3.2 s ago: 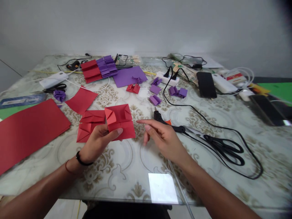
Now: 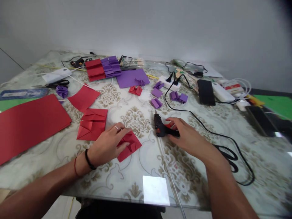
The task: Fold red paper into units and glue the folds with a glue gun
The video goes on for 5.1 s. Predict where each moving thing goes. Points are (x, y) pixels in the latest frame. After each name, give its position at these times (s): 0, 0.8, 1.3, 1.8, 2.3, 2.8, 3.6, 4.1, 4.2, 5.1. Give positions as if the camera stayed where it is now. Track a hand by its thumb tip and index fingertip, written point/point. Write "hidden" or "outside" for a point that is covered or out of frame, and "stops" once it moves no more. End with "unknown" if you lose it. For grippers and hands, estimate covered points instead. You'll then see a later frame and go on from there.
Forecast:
folded red paper unit: (128, 144) (131, 150) (131, 145) stops
black hot glue gun: (162, 127) (164, 140) (150, 144) (148, 145) (148, 144) (150, 143) (156, 140) (156, 139) (156, 139) (154, 145)
left hand: (127, 142)/(131, 131) (130, 147)/(133, 145) (129, 151)/(133, 141) (128, 148)/(130, 143) (129, 148)/(132, 142) (129, 148)/(133, 143) (128, 149)/(131, 143) (128, 149)/(132, 142) (128, 149)/(133, 141) (129, 150)/(135, 139)
right hand: (170, 134)/(164, 123) (160, 148)/(162, 151) (149, 149)/(152, 154) (148, 149)/(153, 154) (148, 150)/(155, 153) (150, 148)/(159, 153) (155, 145)/(162, 149) (155, 144)/(162, 148) (155, 144)/(160, 148) (153, 150)/(158, 155)

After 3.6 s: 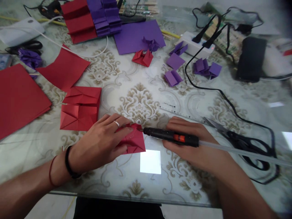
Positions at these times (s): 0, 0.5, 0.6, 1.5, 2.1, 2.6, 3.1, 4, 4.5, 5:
black hot glue gun: (171, 137) (172, 136) (171, 137) (172, 151) (164, 150) (163, 150) (169, 149) (176, 152) (180, 152) (180, 154)
left hand: (127, 142)/(131, 135) (126, 142)/(133, 133) (126, 142)/(134, 132) (128, 143)/(137, 130) (128, 144)/(136, 130) (127, 143)/(137, 131) (127, 143)/(136, 130) (133, 150)/(141, 126) (131, 149)/(140, 125) (129, 148)/(139, 125)
right hand: (164, 138)/(175, 145) (165, 136)/(175, 143) (165, 136)/(172, 144) (162, 147)/(171, 155) (155, 148)/(164, 154) (155, 146)/(165, 155) (160, 146)/(176, 156) (171, 151)/(182, 160) (176, 154)/(189, 162) (174, 155)/(185, 166)

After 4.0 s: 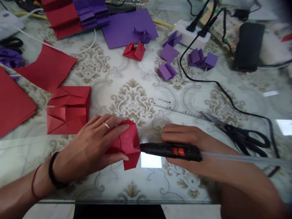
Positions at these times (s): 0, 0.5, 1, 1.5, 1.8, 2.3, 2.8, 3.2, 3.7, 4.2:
black hot glue gun: (171, 151) (175, 151) (175, 153) (171, 164) (179, 154) (181, 118) stops
left hand: (126, 151)/(133, 125) (124, 150)/(132, 124) (123, 149)/(132, 125) (124, 150)/(127, 128) (121, 148)/(128, 128) (120, 147)/(126, 134) (117, 149)/(127, 136) (113, 148)/(126, 134) (112, 149)/(126, 136) (118, 163)/(125, 136)
right hand: (166, 150)/(177, 160) (171, 154)/(184, 162) (169, 155)/(181, 165) (169, 164)/(182, 178) (182, 153)/(181, 155) (189, 124)/(178, 113) (148, 138)/(126, 135) (146, 140)/(129, 134) (151, 136)/(129, 131) (149, 140)/(132, 134)

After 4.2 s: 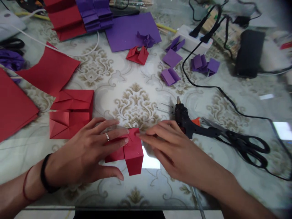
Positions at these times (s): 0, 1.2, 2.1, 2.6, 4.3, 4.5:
folded red paper unit: (129, 150) (130, 143) (130, 141) (128, 141) (122, 158) (126, 153)
left hand: (122, 170)/(129, 142) (124, 152)/(132, 150) (119, 155)/(132, 148) (119, 156)/(127, 151) (123, 167)/(129, 138) (124, 163)/(130, 150)
right hand: (154, 146)/(135, 140) (136, 150)/(134, 149) (146, 162)/(139, 151) (146, 164)/(139, 155) (131, 158)/(134, 155) (133, 159)/(132, 150)

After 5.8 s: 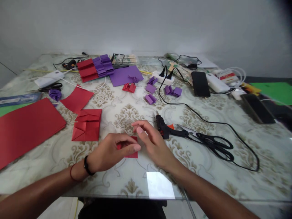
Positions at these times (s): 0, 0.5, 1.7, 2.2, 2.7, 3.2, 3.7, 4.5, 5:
folded red paper unit: (128, 148) (128, 148) (128, 146) (128, 140) (123, 128) (128, 140) (127, 145) (124, 144) (120, 135)
left hand: (140, 146)/(139, 149) (146, 140)/(145, 145) (126, 140)/(120, 147) (128, 139)/(121, 145) (121, 128)/(119, 133) (128, 140)/(130, 142) (130, 145)/(132, 147) (128, 142)/(127, 147) (123, 132)/(118, 138)
right hand: (138, 127)/(132, 127) (141, 128)/(136, 124) (130, 137)/(137, 147) (127, 143)/(136, 149) (131, 137)/(135, 143) (133, 136)/(138, 144) (128, 141)/(130, 143) (134, 131)/(137, 141) (142, 128)/(141, 124)

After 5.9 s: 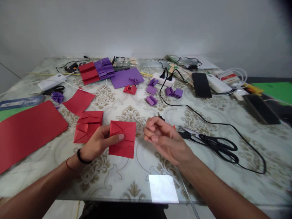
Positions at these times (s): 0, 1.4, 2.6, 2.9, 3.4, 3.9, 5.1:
folded red paper unit: (122, 139) (122, 135) (125, 142) (126, 146) (122, 146) (126, 138) (135, 143)
left hand: (125, 135)/(118, 142) (124, 132)/(119, 138) (129, 138)/(124, 145) (131, 140)/(127, 146) (126, 132)/(119, 143) (124, 140)/(127, 132) (128, 150)/(129, 154)
right hand: (151, 137)/(151, 126) (136, 137)/(141, 147) (133, 137)/(143, 148) (133, 138)/(143, 151) (133, 147)/(128, 139) (141, 132)/(135, 133) (145, 134)/(138, 125)

